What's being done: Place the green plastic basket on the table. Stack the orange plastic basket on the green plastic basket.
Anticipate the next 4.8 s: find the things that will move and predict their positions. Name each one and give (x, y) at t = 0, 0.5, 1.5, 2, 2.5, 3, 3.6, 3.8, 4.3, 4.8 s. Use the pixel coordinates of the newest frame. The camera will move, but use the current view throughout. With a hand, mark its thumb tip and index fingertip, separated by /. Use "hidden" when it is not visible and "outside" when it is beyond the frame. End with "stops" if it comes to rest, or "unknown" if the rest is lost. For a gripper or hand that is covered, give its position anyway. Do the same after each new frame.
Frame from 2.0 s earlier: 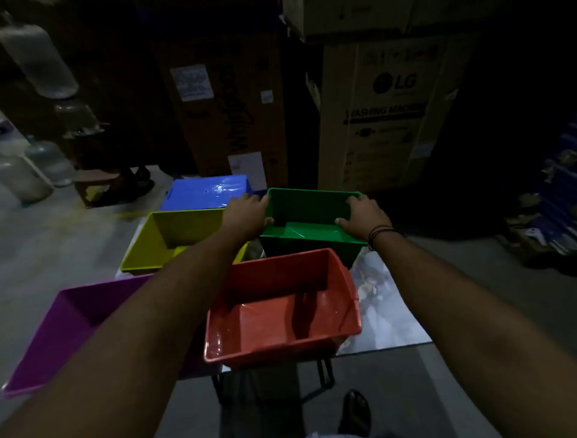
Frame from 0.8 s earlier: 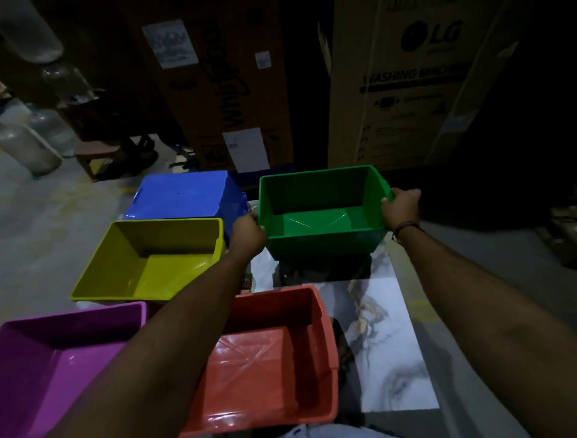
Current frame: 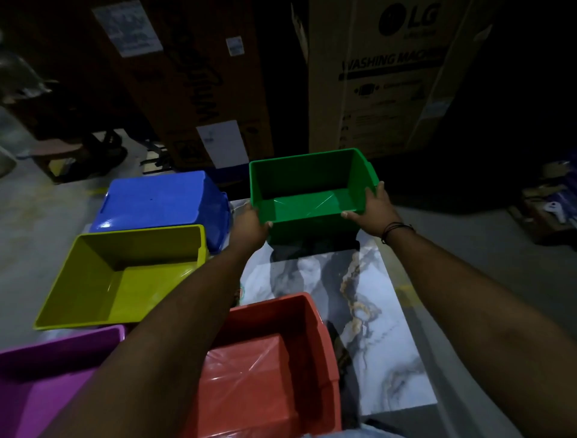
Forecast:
green plastic basket: (311, 199) (311, 196) (314, 227) stops
orange plastic basket: (261, 372) (261, 372) (261, 372) (268, 360) (307, 309) (304, 314) (295, 269) (296, 275) (303, 281) (317, 183)
left hand: (270, 223)/(261, 212) (266, 220)/(260, 219) (246, 252)/(245, 227) (248, 266)/(247, 253) (235, 290)/(225, 265) (226, 320)/(220, 304) (195, 289)/(196, 261) (189, 274)/(198, 250) (226, 268)/(212, 239) (241, 230)/(234, 221)
right hand: (342, 213)/(368, 189) (346, 212)/(365, 210) (267, 303)/(270, 277) (302, 284)/(301, 281) (360, 252)/(354, 244) (363, 317)/(371, 292) (357, 327)/(361, 276) (363, 298)/(388, 283) (367, 258)/(394, 247) (372, 217)/(414, 165)

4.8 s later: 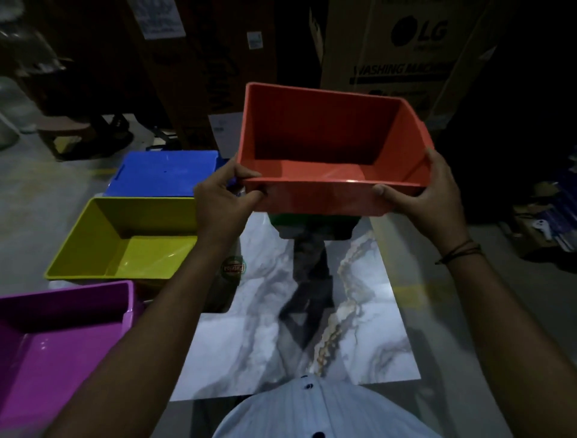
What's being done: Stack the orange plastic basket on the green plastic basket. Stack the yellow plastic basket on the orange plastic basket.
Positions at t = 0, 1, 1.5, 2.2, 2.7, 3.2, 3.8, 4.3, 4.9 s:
orange plastic basket: (332, 152) (332, 150) (328, 158) (324, 162) (324, 162) (324, 165) (318, 179) stops
yellow plastic basket: (133, 239) (133, 239) (133, 239) (133, 239) (133, 239) (133, 239) (133, 239) (147, 241) (224, 244)
left hand: (260, 189)/(255, 179) (286, 170)/(271, 171) (285, 192)/(273, 186) (284, 194)/(272, 176) (283, 189)/(272, 177) (288, 186)/(267, 177) (239, 227)/(221, 217) (219, 259)/(208, 259) (270, 268)/(278, 254)
right hand: (378, 188)/(417, 148) (364, 172)/(380, 156) (362, 190)/(367, 187) (357, 193)/(367, 179) (356, 191)/(368, 187) (353, 202)/(366, 186) (291, 222)/(300, 204) (236, 243)/(245, 226) (288, 242)/(295, 228)

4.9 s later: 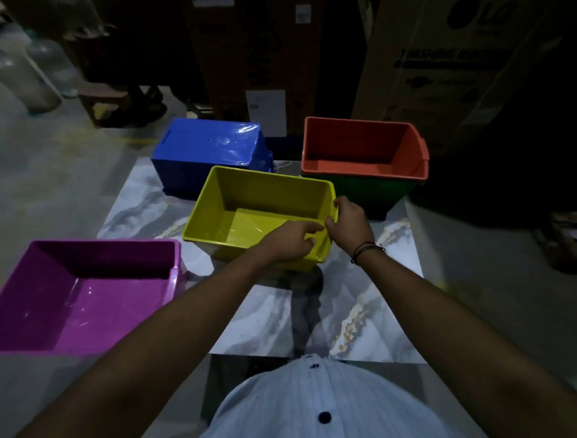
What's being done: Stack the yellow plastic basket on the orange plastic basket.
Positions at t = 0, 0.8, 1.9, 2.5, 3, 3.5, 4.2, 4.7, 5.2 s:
yellow plastic basket: (263, 215) (326, 224) (364, 155) (377, 113) (370, 135) (367, 140) (367, 145) stops
left hand: (311, 240)/(318, 228) (260, 212)/(258, 189) (285, 118)/(290, 115) (312, 123)/(309, 85) (316, 142)/(312, 115) (346, 160)/(308, 141) (342, 168)/(305, 140) (347, 167)/(307, 140) (341, 167)/(305, 140)
right hand: (328, 218)/(336, 205) (393, 217)/(398, 207) (457, 145)/(458, 128) (438, 124)/(452, 107) (422, 145)/(436, 131) (400, 157)/(426, 144) (397, 167)/(428, 147) stops

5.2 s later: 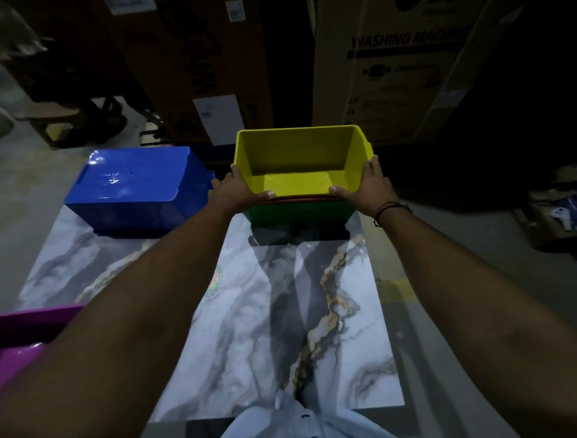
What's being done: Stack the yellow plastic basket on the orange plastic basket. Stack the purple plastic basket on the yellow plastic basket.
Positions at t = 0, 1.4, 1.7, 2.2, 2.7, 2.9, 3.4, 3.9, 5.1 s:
purple plastic basket: (27, 339) (35, 356) (75, 339) (213, 276) (217, 271) (220, 265) (229, 245) (245, 219) (304, 146)
left hand: (273, 193)/(233, 164) (47, 337)/(63, 305) (41, 328)/(48, 301) (82, 315)/(88, 290) (46, 238)/(69, 257) (64, 247)/(67, 257) (87, 259)/(81, 250) (114, 236)/(104, 204) (273, 182)/(248, 132)
right hand: (331, 188)/(368, 161) (46, 362)/(98, 312) (98, 333)/(118, 295) (243, 277)/(265, 256) (270, 239)/(275, 239) (273, 234)/(277, 237) (297, 267)/(307, 246) (318, 245)/(338, 218) (336, 185)/(352, 142)

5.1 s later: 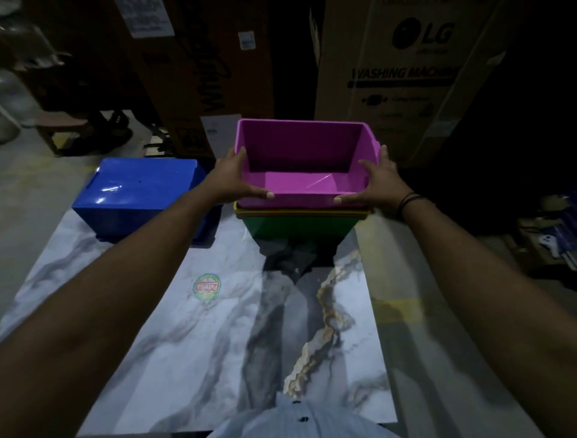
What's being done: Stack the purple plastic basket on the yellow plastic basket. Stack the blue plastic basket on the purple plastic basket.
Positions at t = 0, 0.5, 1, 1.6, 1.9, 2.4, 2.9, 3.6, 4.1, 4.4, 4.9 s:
purple plastic basket: (307, 164) (306, 174) (304, 176) (305, 177) (304, 178) (293, 186) stops
blue plastic basket: (142, 197) (142, 197) (142, 197) (142, 197) (142, 197) (142, 197) (142, 199) (141, 210) (138, 252) (141, 259) (141, 250)
left hand: (278, 195)/(256, 149) (269, 207)/(257, 173) (270, 207)/(259, 180) (275, 209)/(279, 207) (272, 212)/(277, 207) (217, 236)/(215, 207) (81, 225)/(66, 207) (51, 208)/(38, 188) (44, 220)/(34, 216) (37, 223)/(38, 223) (5, 258)/(24, 263)
right hand: (336, 201)/(351, 163) (329, 205)/(355, 170) (327, 206)/(358, 170) (331, 211)/(327, 209) (332, 212)/(328, 209) (266, 230)/(268, 203) (159, 238)/(168, 211) (156, 209)/(168, 188) (138, 213)/(158, 203) (148, 220)/(159, 218) (174, 238)/(193, 233)

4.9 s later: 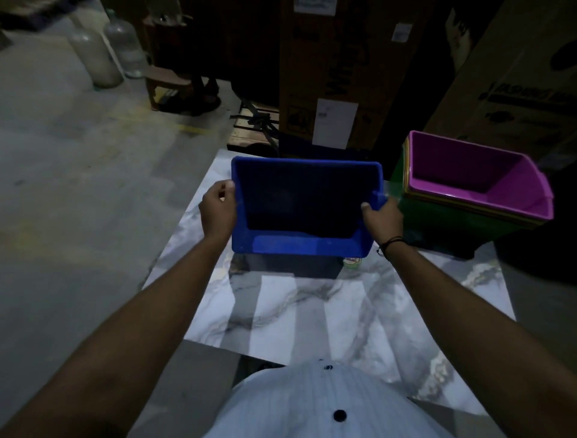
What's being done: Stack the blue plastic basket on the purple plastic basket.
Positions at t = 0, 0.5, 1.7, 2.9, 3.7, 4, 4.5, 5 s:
blue plastic basket: (305, 208) (294, 208) (406, 198) (518, 154) (493, 172) (493, 172) (494, 173) (501, 174)
left hand: (230, 185)/(238, 193) (227, 211)/(234, 197) (335, 153)/(345, 137) (460, 142)/(465, 118) (442, 187)/(421, 173) (439, 188)/(418, 176) (438, 189)/(414, 182) (470, 230)/(479, 188)
right hand: (366, 203)/(376, 203) (361, 203)/(364, 182) (512, 219)/(517, 211) (559, 186)/outside (524, 209)/(538, 208) (523, 209)/(547, 205) (524, 209)/(552, 200) (491, 236)/(516, 197)

